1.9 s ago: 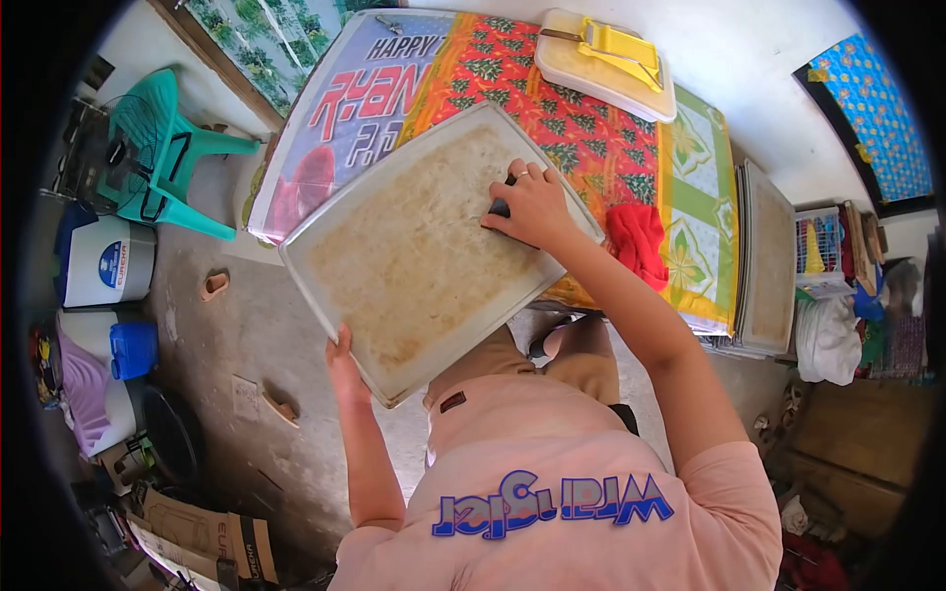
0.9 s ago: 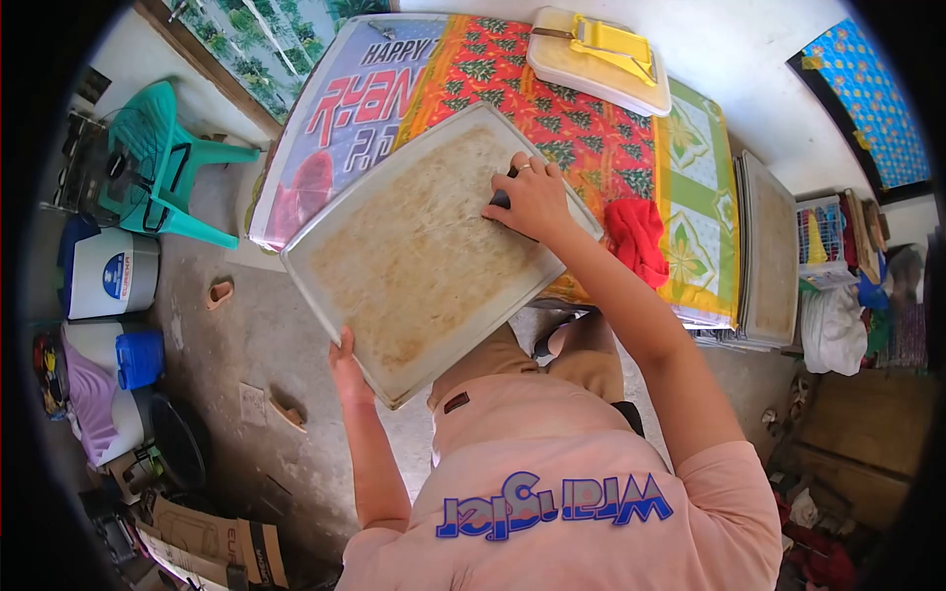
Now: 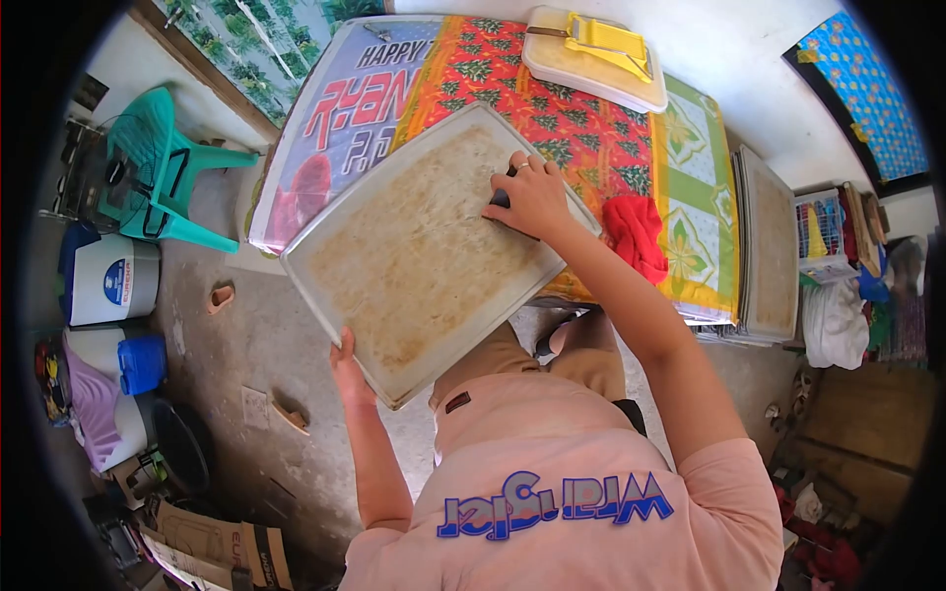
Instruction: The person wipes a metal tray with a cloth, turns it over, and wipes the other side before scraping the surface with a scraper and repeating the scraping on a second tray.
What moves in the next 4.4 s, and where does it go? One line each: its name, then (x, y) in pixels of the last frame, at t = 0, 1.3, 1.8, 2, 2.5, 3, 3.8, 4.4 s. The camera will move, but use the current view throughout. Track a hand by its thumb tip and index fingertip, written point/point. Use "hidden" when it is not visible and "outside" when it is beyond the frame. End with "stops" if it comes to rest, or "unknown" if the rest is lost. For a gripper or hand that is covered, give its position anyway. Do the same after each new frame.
black flat scraper: (508, 197) (484, 198) (481, 198) (479, 196) (432, 195) (432, 212) (455, 269) (448, 276)
right hand: (489, 214)/(499, 193) (466, 216)/(474, 193) (467, 215)/(473, 192) (461, 216)/(469, 194) (420, 210)/(429, 189) (420, 226)/(425, 203) (445, 301)/(446, 279) (441, 305)/(441, 284)

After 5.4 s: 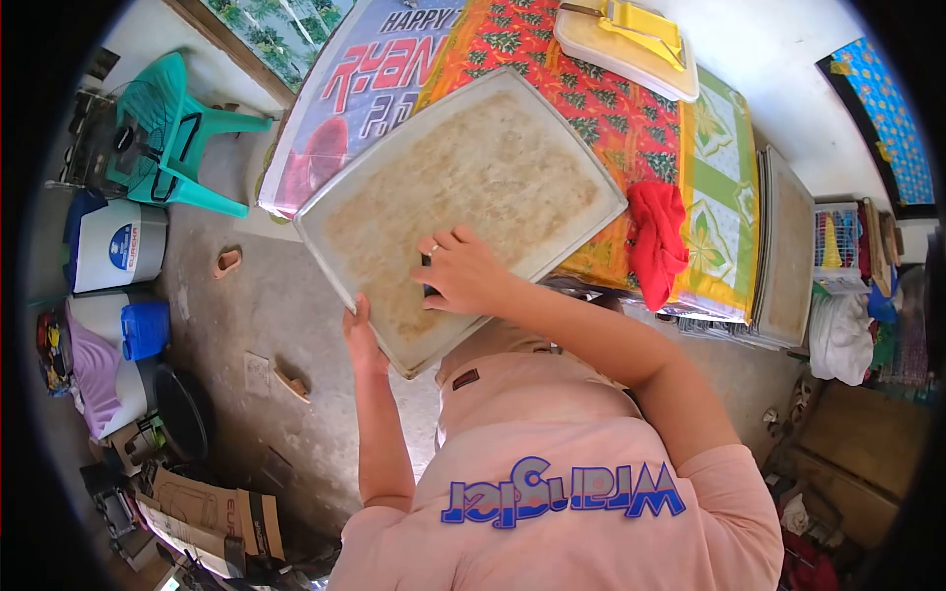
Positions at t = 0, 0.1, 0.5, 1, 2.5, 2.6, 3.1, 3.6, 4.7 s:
black flat scraper: (433, 276) (418, 301) (421, 278) (540, 132) (546, 143) (556, 155) (513, 168) stops
right hand: (432, 306)/(426, 285) (418, 320)/(411, 301) (413, 305)/(411, 280) (519, 118)/(542, 107) (520, 138)/(539, 121) (532, 144)/(551, 128) (492, 171)/(506, 151) stops

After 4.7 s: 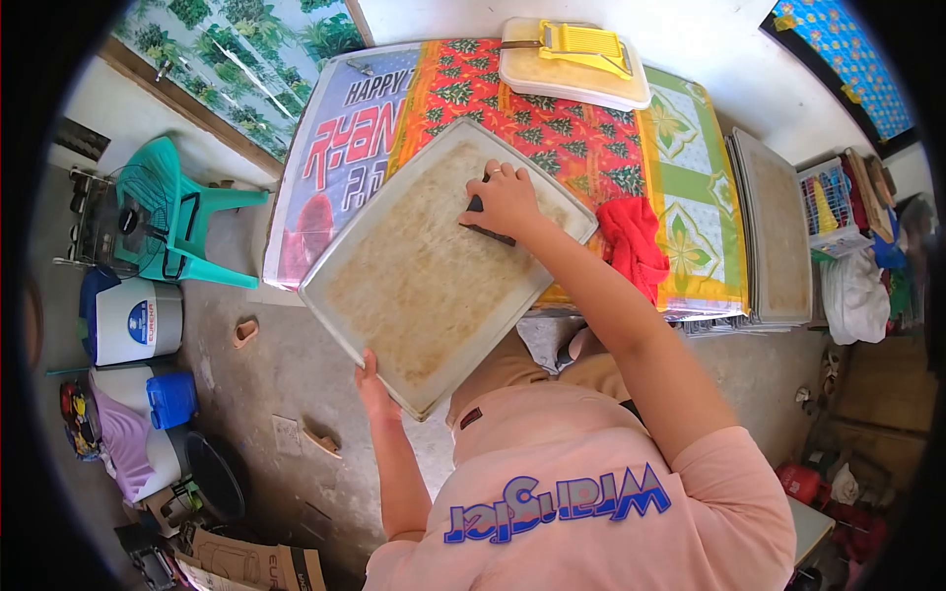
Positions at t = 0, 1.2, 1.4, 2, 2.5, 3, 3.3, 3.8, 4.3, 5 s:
black flat scraper: (485, 213) (482, 209) (496, 226) (554, 218) (531, 191) (425, 201) (425, 198) (501, 177) (604, 174) (631, 183)
red cloth: (633, 244) (633, 244) (633, 244) (633, 244) (633, 244) (633, 244) (633, 244) (633, 244) (633, 244) (574, 256)
left hand: (367, 349)/(371, 342) (366, 349)/(370, 342) (367, 350)/(370, 343) (366, 348)/(370, 342) (366, 348)/(370, 342) (366, 349)/(371, 344) (366, 349)/(373, 341) (367, 350)/(371, 341) (357, 352)/(371, 336) (351, 362)/(350, 354)
right hand: (463, 224)/(474, 201) (461, 222)/(469, 199) (479, 236)/(484, 212) (534, 240)/(540, 215) (513, 182)/(533, 164) (403, 203)/(415, 178) (401, 201)/(416, 180) (483, 162)/(507, 146) (613, 150)/(618, 154) (581, 264)/(572, 230)

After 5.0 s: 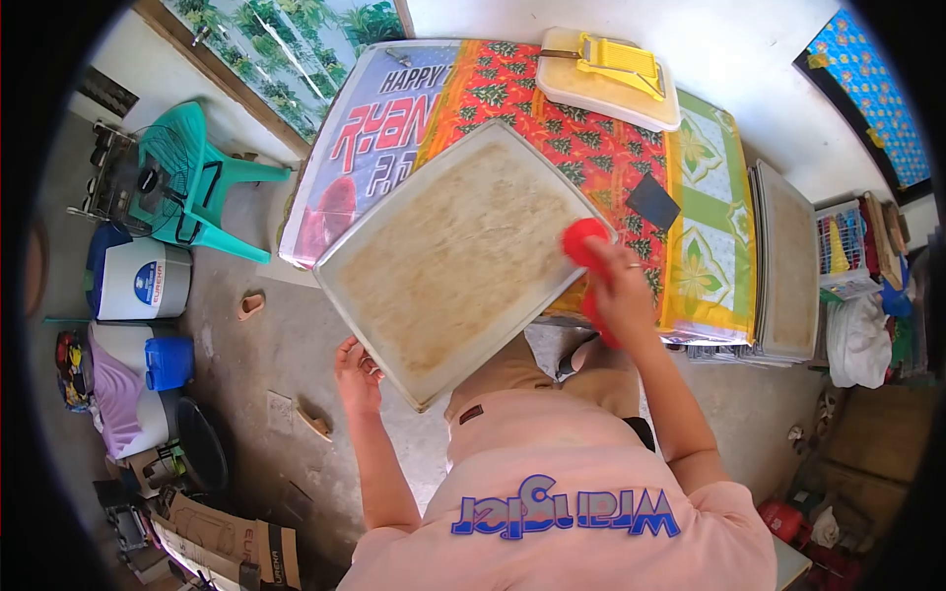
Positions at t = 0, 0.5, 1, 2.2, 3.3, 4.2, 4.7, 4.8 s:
stained metal baking tray: (457, 259) (463, 261) (458, 263) (347, 200) (357, 191) stops
red cloth: (593, 266) (386, 262) (566, 237) (678, 281) (712, 212) stops
left hand: (357, 346)/(357, 337) (359, 342)/(366, 339) (367, 341)/(362, 337) (292, 297)/(304, 286) (579, 270)/(578, 228) (771, 316)/(767, 307) (776, 307)/(769, 308) (781, 307)/(775, 307)
right hand: (597, 276)/(592, 241) (381, 277)/(366, 258) (547, 240)/(557, 215) (669, 285)/(674, 266) (717, 196)/(723, 183) (764, 333)/(778, 340) (775, 347)/(774, 353) (785, 347)/(780, 345)

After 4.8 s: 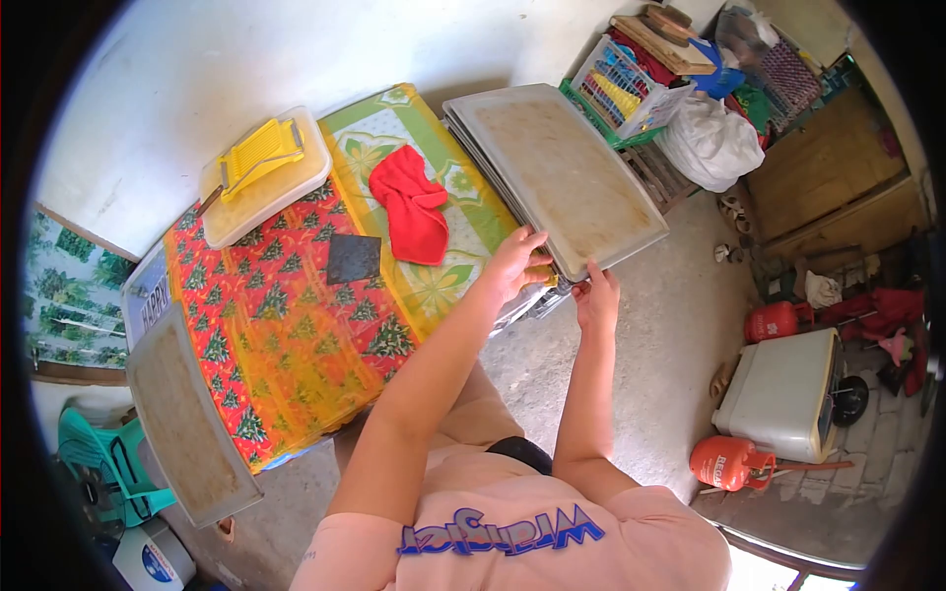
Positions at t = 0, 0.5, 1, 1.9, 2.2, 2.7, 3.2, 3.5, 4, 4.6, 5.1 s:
black flat scraper: (353, 259) (353, 259) (353, 259) (353, 259) (367, 246) (367, 242) (349, 438) (347, 395) (321, 435) (285, 373) (277, 360)
stained metal baking tray: (559, 176) (493, 233) (347, 323) (291, 378) (302, 380) (297, 375) (299, 347) (302, 348) (300, 364) (297, 363) (294, 359)
left hand: (546, 234)/(546, 233) (421, 271)/(421, 248) (268, 418)/(271, 394) (247, 492)/(247, 466) (277, 496)/(275, 473) (280, 489)/(280, 464) (291, 469)/(296, 454) (294, 465)/(267, 453) (305, 482)/(282, 466) (310, 487)/(288, 471) (311, 487)/(290, 471)
right hand: (591, 260)/(588, 257) (532, 335)/(546, 296) (442, 296)/(432, 285) (377, 309)/(375, 293) (368, 269)/(373, 222) (369, 230)/(379, 229) (365, 447)/(343, 443) (363, 413)/(334, 404) (332, 443)/(308, 438) (293, 393)/(271, 384) (284, 375)/(262, 368)

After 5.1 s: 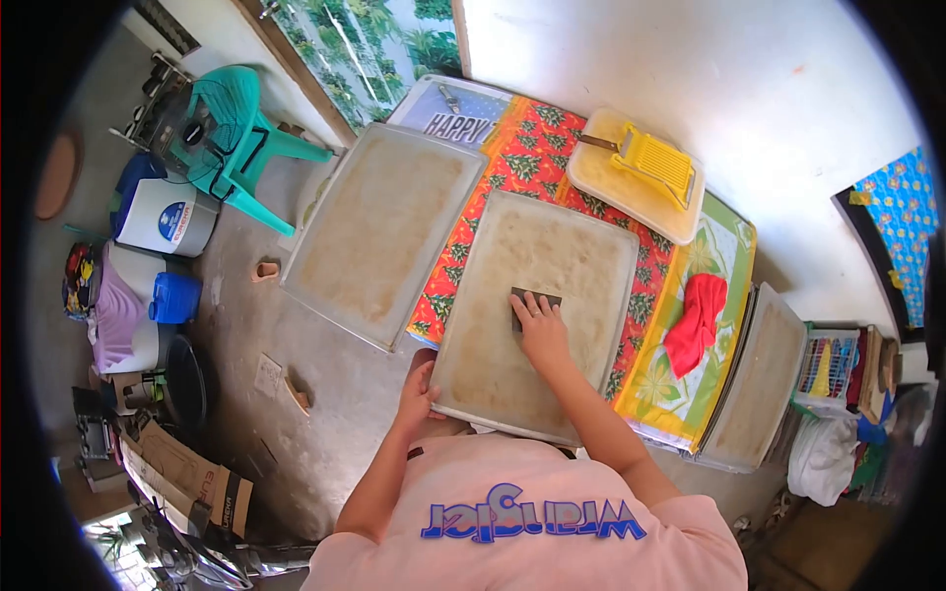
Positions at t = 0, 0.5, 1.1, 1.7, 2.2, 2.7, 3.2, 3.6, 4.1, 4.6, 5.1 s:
black flat scraper: (535, 307) (493, 390) (519, 330) (496, 323) (507, 349) (492, 337) (505, 380) (547, 346) (494, 316) (543, 267) (529, 294)
stained metal baking tray: (537, 313) (534, 324) (529, 334) (522, 335) stops
right hand: (527, 320)/(517, 295) (487, 401)/(476, 379) (511, 332)/(505, 309) (485, 337)/(479, 315) (504, 348)/(499, 328) (487, 345)/(478, 326) (504, 388)/(494, 365) (535, 360)/(531, 339) (482, 329)/(481, 303) (529, 270)/(526, 251) (532, 297)/(523, 278)

